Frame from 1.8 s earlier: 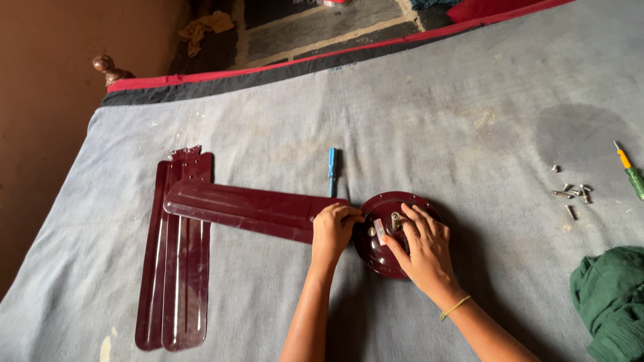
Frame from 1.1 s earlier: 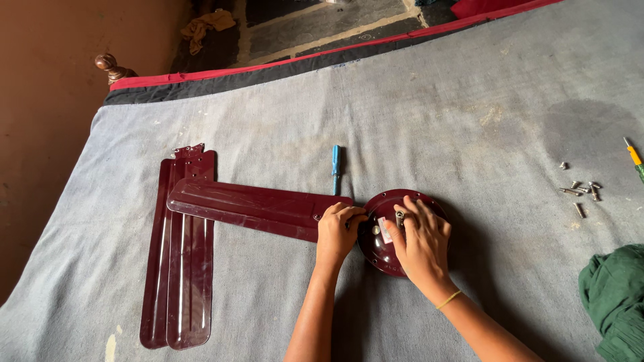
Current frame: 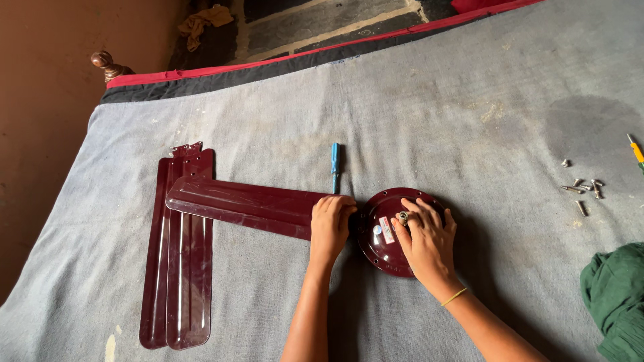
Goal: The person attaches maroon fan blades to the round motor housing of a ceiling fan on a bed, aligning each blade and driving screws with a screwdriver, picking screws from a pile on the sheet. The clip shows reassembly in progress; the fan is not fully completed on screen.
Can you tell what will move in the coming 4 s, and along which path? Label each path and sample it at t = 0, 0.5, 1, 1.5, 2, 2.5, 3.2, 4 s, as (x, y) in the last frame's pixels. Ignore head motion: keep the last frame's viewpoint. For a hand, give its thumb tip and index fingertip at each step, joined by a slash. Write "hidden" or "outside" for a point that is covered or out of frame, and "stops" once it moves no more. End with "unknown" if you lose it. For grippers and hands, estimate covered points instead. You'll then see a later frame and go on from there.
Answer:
maroon fan blade: (254, 208) (252, 206) (255, 205) (260, 198) stops
left hand: (352, 205)/(351, 200) (355, 202)/(351, 195) (359, 200)/(354, 194) (361, 201)/(360, 195) (363, 205)/(363, 201) (362, 207)/(364, 203) (368, 210)/(365, 206) (365, 210)/(370, 204)
right hand: (394, 222)/(404, 217) (393, 221)/(392, 193) (398, 226)/(397, 200) stops

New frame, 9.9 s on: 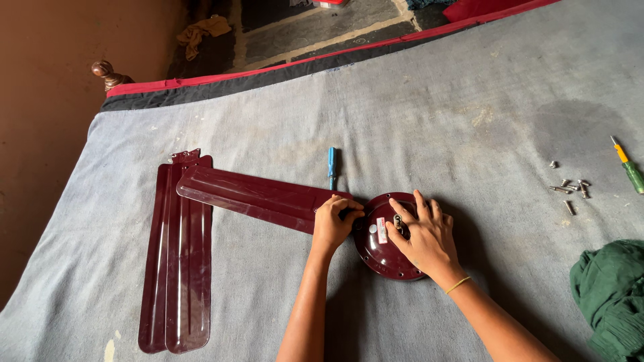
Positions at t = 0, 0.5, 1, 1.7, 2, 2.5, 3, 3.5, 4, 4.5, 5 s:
blue-handled screwdriver: (332, 175) (332, 175) (332, 175) (332, 175) (332, 175) (332, 175) (332, 175) (325, 140) (323, 150) (331, 160) (337, 162)
left hand: (363, 210)/(360, 203) (356, 213)/(363, 204) (364, 212)/(366, 202) (361, 208)/(366, 199) (362, 207)/(357, 194) (368, 209)/(364, 195) (349, 193)/(347, 185) (334, 122)/(324, 115) (317, 149)/(311, 122) (329, 161)/(323, 136) (335, 162)/(332, 138)

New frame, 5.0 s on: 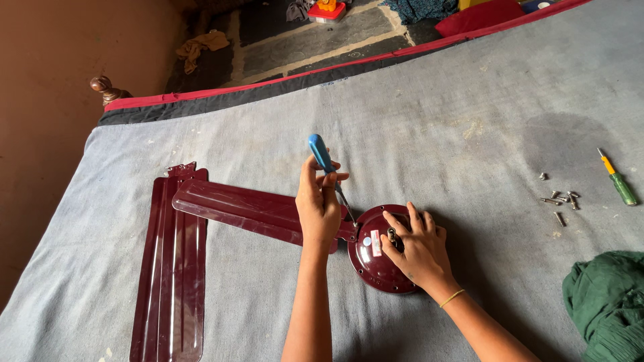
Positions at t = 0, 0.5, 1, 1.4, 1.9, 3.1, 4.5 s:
blue-handled screwdriver: (331, 175) (334, 175) (332, 178) (352, 186) (368, 188) (356, 194) (357, 199)
left hand: (329, 176)/(326, 152) (332, 174)/(329, 155) (328, 170)/(330, 168) (348, 178)/(362, 179) (372, 196)/(356, 183) (356, 202)/(351, 189) (355, 206)/(356, 198)
right hand: (384, 240)/(387, 213) (383, 240)/(386, 212) (380, 237)/(392, 206) (388, 195)/(385, 164) (358, 180)/(367, 158) (342, 196)/(358, 179) (346, 200)/(355, 186)

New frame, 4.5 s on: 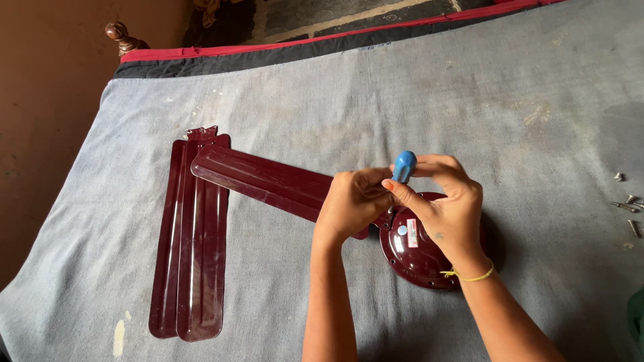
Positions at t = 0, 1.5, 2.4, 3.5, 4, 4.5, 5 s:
maroon fan blade: (277, 186) (277, 186) (277, 186) (277, 186) (277, 186) (277, 186) (276, 209)
blue-handled screwdriver: (399, 183) (397, 181) hidden hidden hidden (293, 207) (276, 219)
left hand: (394, 190)/(396, 181) (390, 197)/(412, 181) (390, 195)/(389, 185) (373, 201)/(384, 191) (409, 190)/(400, 176) (294, 196)/(312, 192) (262, 198)/(283, 195)
right hand: (389, 184)/(401, 169) (378, 198)/(402, 148) (384, 113)/(373, 110) (339, 138)/(323, 140) (404, 122)/(398, 111) (404, 204)/(444, 178) (414, 210)/(412, 196)

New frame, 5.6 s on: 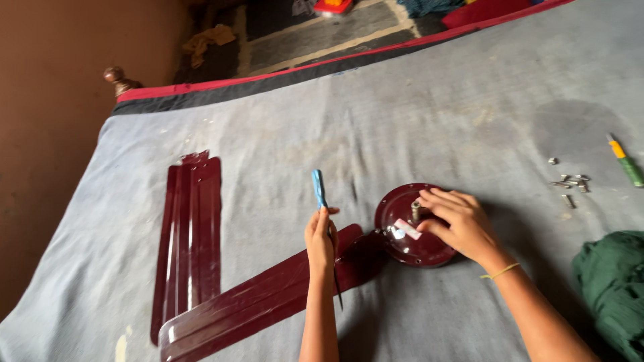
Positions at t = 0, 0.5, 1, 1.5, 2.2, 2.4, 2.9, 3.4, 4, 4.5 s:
blue-handled screwdriver: (326, 219) (295, 234) (286, 235) (303, 229) (306, 228) (296, 235) (292, 235) (295, 229) (297, 229) (302, 227)
small metal screw: hidden hidden (575, 181) hidden hidden hidden hidden hidden (387, 243) hidden
left hand: (320, 204)/(336, 209) (281, 216)/(298, 213) (272, 217)/(287, 214) (291, 210)/(307, 207) (293, 209)/(311, 205) (278, 220)/(295, 213) (275, 223)/(291, 214) (282, 223)/(297, 214) (289, 225)/(304, 216) (294, 223)/(309, 214)
right hand: (421, 219)/(425, 206) (591, 184)/(592, 181) (567, 170)/(583, 159) (567, 160)/(572, 154) (398, 246)/(400, 240) (400, 246)/(398, 242) (398, 248)/(391, 241) (388, 248)/(389, 241) (387, 248)/(386, 239) (381, 244)/(390, 242)

